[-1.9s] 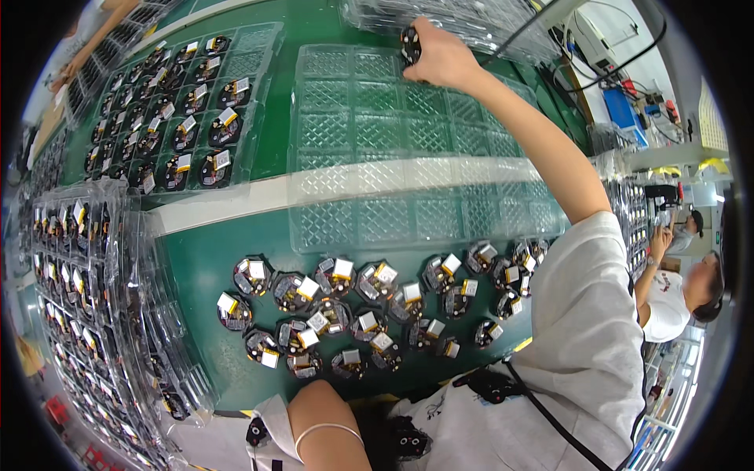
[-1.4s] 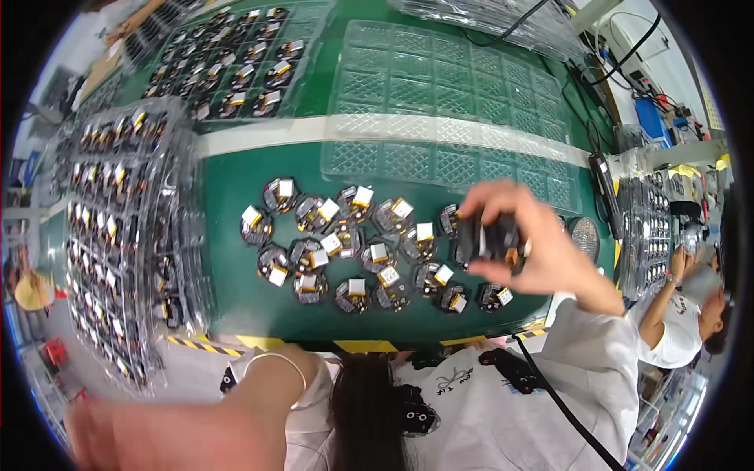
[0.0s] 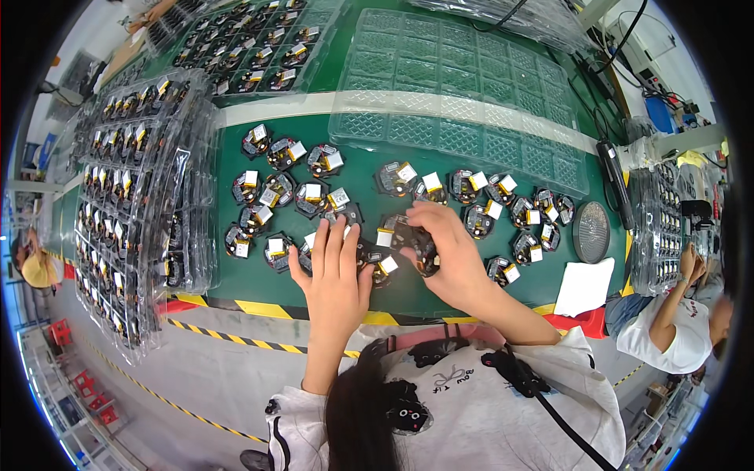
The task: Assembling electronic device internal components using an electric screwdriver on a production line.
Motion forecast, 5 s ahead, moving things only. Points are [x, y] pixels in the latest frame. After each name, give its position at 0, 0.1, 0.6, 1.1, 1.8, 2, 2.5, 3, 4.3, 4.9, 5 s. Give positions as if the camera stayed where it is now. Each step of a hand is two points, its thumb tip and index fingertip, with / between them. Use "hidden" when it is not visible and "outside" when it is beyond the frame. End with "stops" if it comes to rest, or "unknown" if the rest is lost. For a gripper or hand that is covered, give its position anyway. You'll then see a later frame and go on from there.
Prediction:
round black electronic modules with batteries (small stack): [421, 248] [433, 270] [432, 315] [505, 298] [536, 269] stops
left hand: [369, 266]/[353, 227] [366, 264]/[358, 227] [383, 275]/[368, 226] [414, 272]/[409, 238] [362, 330]/[360, 325] [359, 338]/[356, 328] [311, 278]/[301, 267] [362, 292]/[350, 275] [449, 334]/[455, 330] [486, 341]/[506, 336] [488, 337]/[506, 330]
right hand: [408, 257]/[413, 225] [415, 265]/[415, 241] [427, 303]/[415, 292] [479, 319]/[499, 264] [506, 335]/[513, 329] [498, 320]/[500, 317] [530, 289]/[531, 279] [500, 297]/[498, 287] [487, 324]/[497, 320] [550, 331]/[554, 324] [574, 301]/[582, 293]

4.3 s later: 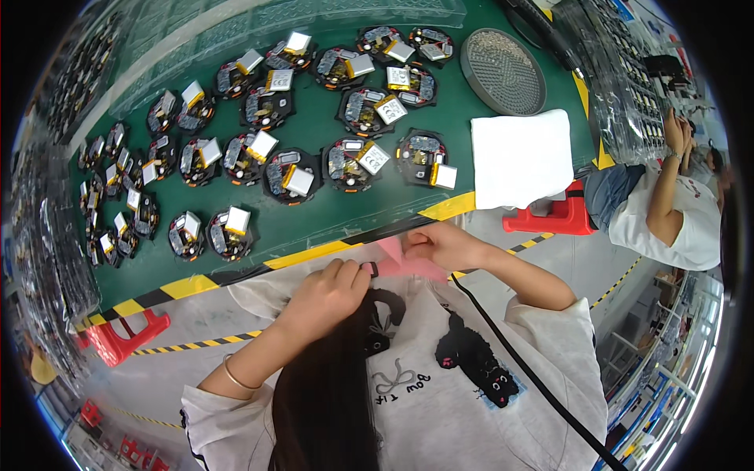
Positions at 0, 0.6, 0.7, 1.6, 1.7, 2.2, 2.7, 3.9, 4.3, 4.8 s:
round gray perforated screw tray: [503, 73] [503, 73] [503, 73] [503, 73] [497, 54] [504, 59] [505, 57] [495, 65] [494, 61] [493, 56]
left hand: [347, 289]/[351, 282] [406, 286]/[437, 272] [404, 282]/[433, 264] [396, 260]/[433, 236] [390, 263]/[436, 237] [385, 273]/[434, 245] [388, 275]/[425, 250] [388, 271]/[435, 243] [385, 269]/[429, 245] [380, 271]/[424, 246]
right hand: [409, 259]/[422, 251] [502, 252]/[506, 240] [527, 197]/[538, 180] [489, 99]/[516, 15] [483, 96]/[518, 17] [495, 102]/[524, 24] [495, 103]/[522, 23] [492, 108]/[519, 27] [486, 108]/[512, 31] [481, 98]/[519, 35]

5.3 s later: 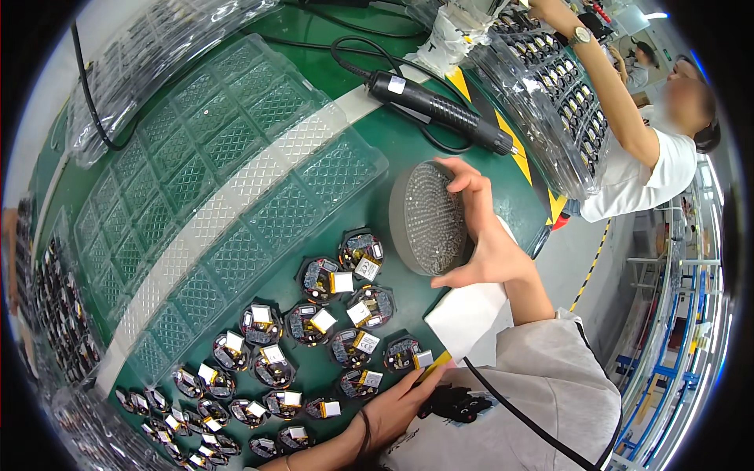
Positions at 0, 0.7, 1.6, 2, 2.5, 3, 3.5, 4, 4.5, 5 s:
black electric screwdriver: [439, 112] [439, 112] [439, 112] [439, 112] [439, 112] [455, 106] [567, 206] [524, 255] [488, 281] [495, 274]
round black electronic module with battery: [372, 306] [372, 306] [372, 306] [372, 306] [372, 306] [384, 296] [394, 287] [402, 298] stops
right hand: [431, 273]/[450, 180] [436, 262]/[447, 176] [451, 197]/[452, 170] [430, 229]/[435, 177] [480, 158]/[478, 126] [440, 114]/[440, 73] [656, 241]/[593, 75] [587, 313]/[544, 209] [547, 351]/[504, 254] [561, 329]/[523, 218]

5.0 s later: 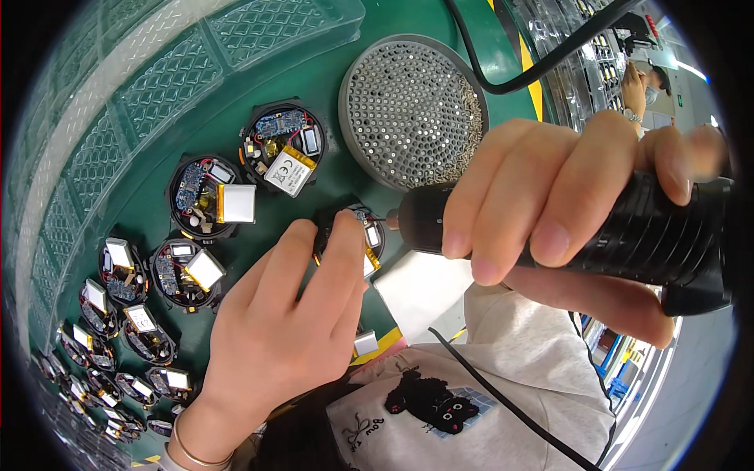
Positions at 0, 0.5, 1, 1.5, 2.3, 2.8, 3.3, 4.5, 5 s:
black electric screwdriver: [571, 233] [554, 227] [540, 242] [566, 208] [558, 206] [586, 209] [573, 243] [487, 333] [525, 329]
round black electronic module with battery: [350, 239] [349, 241] [347, 242] [350, 238] [354, 236] [356, 234] [364, 233] [359, 239] [357, 237]
right hand: [644, 364]/[691, 140] [651, 374]/[688, 114] [625, 402]/[703, 164] [665, 371]/[704, 185] unknown

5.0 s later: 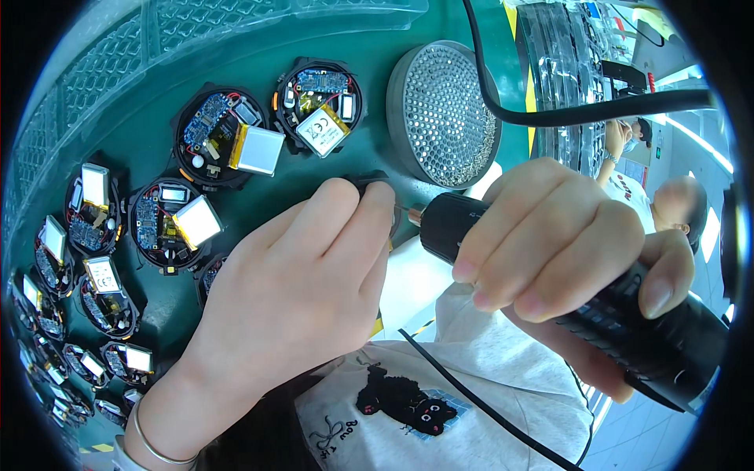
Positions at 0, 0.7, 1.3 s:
black electric screwdriver: [571, 288] [603, 207] [592, 215]
left hand: [345, 270]/[371, 212] [351, 250]/[355, 208] [348, 244]/[364, 201]
right hand: [586, 436]/[665, 315] [646, 342]/[687, 184] [639, 371]/[693, 195]

